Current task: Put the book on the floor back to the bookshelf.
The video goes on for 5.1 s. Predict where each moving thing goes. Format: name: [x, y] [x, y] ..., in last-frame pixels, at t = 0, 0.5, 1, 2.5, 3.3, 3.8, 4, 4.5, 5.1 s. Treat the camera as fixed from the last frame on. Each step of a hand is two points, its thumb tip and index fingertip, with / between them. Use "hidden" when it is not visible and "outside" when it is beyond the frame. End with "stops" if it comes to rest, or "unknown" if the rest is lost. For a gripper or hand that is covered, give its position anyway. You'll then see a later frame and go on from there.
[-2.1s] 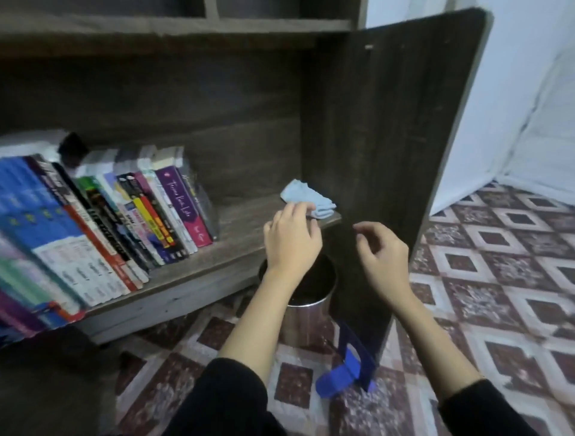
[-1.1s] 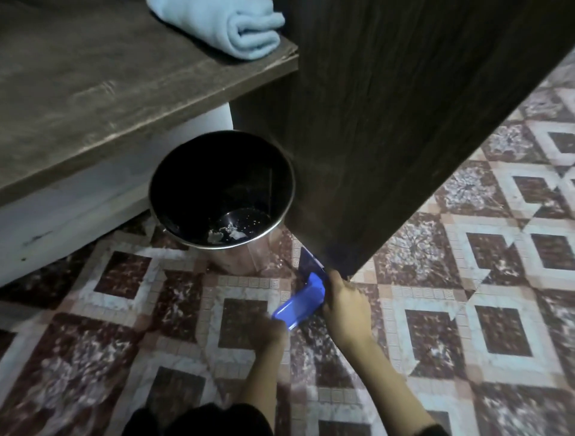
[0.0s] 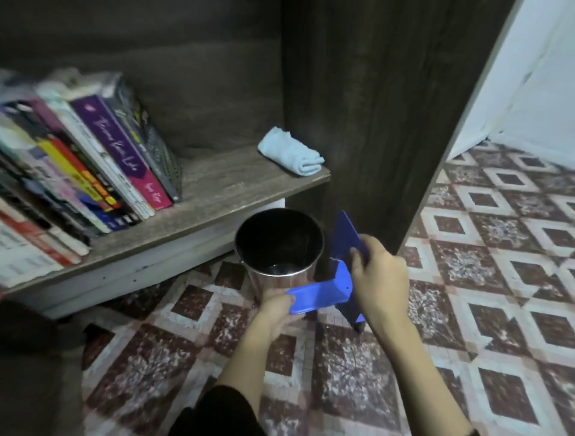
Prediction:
blue metal bookend: [341, 274] [268, 162] [218, 125] [212, 140] [218, 137] [213, 137] [197, 138] [182, 127] [187, 139]
bunch of purple, white and grey books: [121, 148] [121, 148] [121, 148] [121, 148] [149, 147] [147, 147] [153, 145] [168, 140] [187, 154]
left hand: [292, 302]/[297, 295] [223, 215]/[234, 207] [202, 194]/[206, 187] [173, 178]/[102, 150] [177, 146]/[109, 156] [167, 145]/[119, 155] unknown
right hand: [353, 246]/[355, 230] [307, 123]/[299, 94] [254, 104]/[250, 81] [241, 176]/[240, 157] [242, 178]/[243, 163] [237, 179]/[236, 163] [221, 182]/[219, 167] [196, 183]/[198, 165] [189, 200]/[190, 175]

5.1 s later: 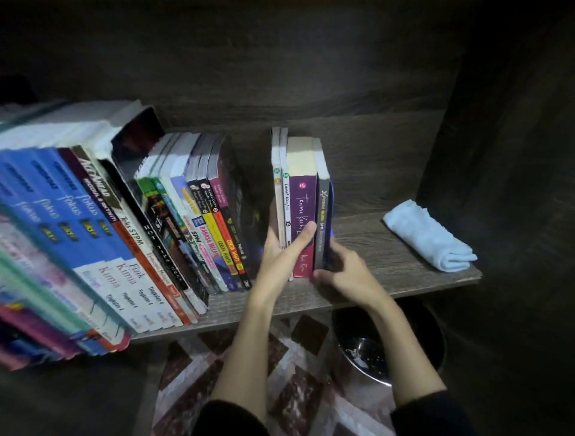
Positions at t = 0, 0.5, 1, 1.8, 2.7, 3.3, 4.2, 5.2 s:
blue metal bookend: [331, 220] [334, 220] [334, 218] [334, 215] [334, 215] [334, 215] [329, 215] [301, 217]
bunch of purple, white and grey books: [301, 205] [308, 202] [308, 200] [310, 198] [310, 201] [310, 200] [305, 198] [277, 204]
bunch of thin colourful books: [211, 220] [211, 220] [211, 220] [211, 220] [211, 220] [212, 200] [221, 189] [222, 196]
left hand: [319, 225]/[293, 206] [327, 229]/[289, 201] [319, 228]/[286, 203] [298, 202]/[287, 192] [255, 234]/[187, 222] [253, 235]/[197, 215] [244, 203]/[201, 199] [243, 216]/[198, 207]
right hand: [309, 276]/[311, 241] [316, 269]/[319, 240] [320, 258]/[317, 237] [284, 240]/[329, 218] [285, 251]/[332, 220] [285, 251]/[332, 221] [280, 248]/[325, 221] [250, 260]/[294, 221]

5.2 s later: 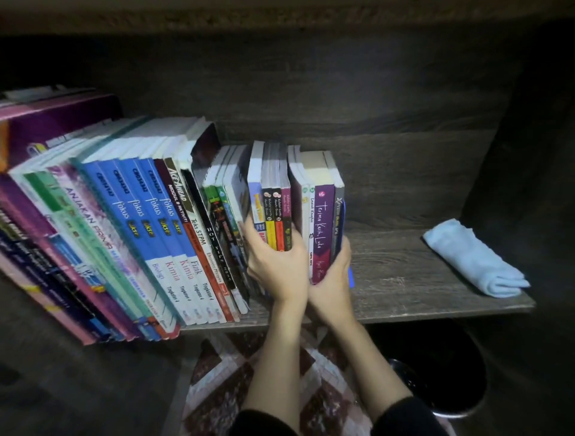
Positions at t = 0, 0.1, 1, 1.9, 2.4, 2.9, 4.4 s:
blue metal bookend: [342, 229] [345, 231] [344, 236] [339, 237] [338, 240] stops
left hand: [289, 224]/[249, 214] [290, 227]/[248, 217] [294, 225]/[246, 217] [286, 248]/[247, 224] [298, 258]/[253, 226] [302, 260]/[256, 224] [306, 264]/[254, 220]
right hand: [290, 267]/[334, 232] [312, 273]/[331, 230] [333, 268]/[331, 241] [330, 264]/[336, 238] [311, 269]/[331, 241] [300, 272]/[339, 238] [335, 243]/[324, 241]

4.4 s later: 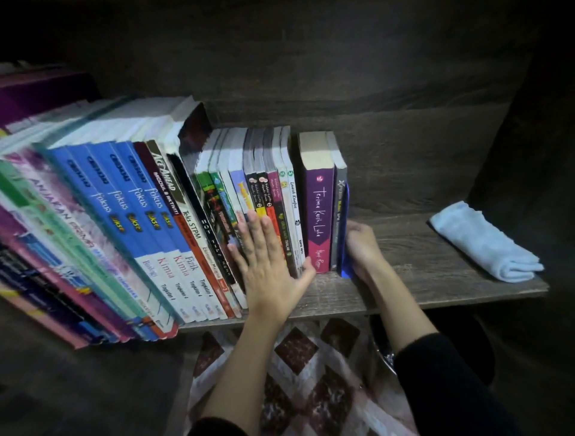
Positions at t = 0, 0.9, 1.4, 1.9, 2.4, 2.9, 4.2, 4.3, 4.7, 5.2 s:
blue metal bookend: [346, 234] [339, 228] [347, 264] [347, 264] [347, 264] [347, 264] [352, 237] [355, 238] [352, 235] [359, 240]
left hand: [308, 254]/[252, 210] [311, 257]/[260, 209] [292, 270]/[243, 214] [291, 273]/[246, 215] [289, 273]/[248, 215] [289, 278]/[246, 215] [307, 279]/[314, 219] [307, 283]/[317, 220] [308, 278]/[311, 219] [330, 240]/[342, 205]
right hand: [338, 230]/[326, 229] [331, 224]/[321, 224] [322, 257]/[319, 252] [308, 269]/[307, 268] [300, 249]/[303, 249] [295, 258]/[302, 248] [336, 260]/[339, 259] [337, 262]/[340, 259] [337, 262]/[340, 258] [395, 263]/[375, 242]

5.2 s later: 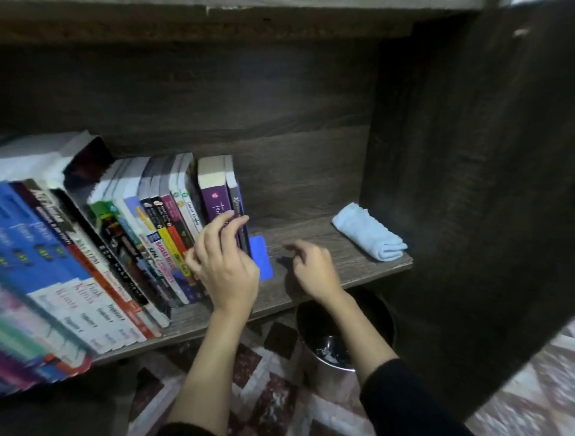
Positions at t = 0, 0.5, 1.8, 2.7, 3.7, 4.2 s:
light blue cloth: [368, 232] [368, 231] [347, 237] [361, 195] outside outside
left hand: [233, 247]/[240, 216] [333, 227]/[322, 213] [323, 239]/[322, 237] [326, 182]/[327, 177] outside outside
right hand: [300, 260]/[284, 245] [388, 238]/[410, 244] [379, 240]/[377, 226] [402, 194]/[422, 174] outside outside

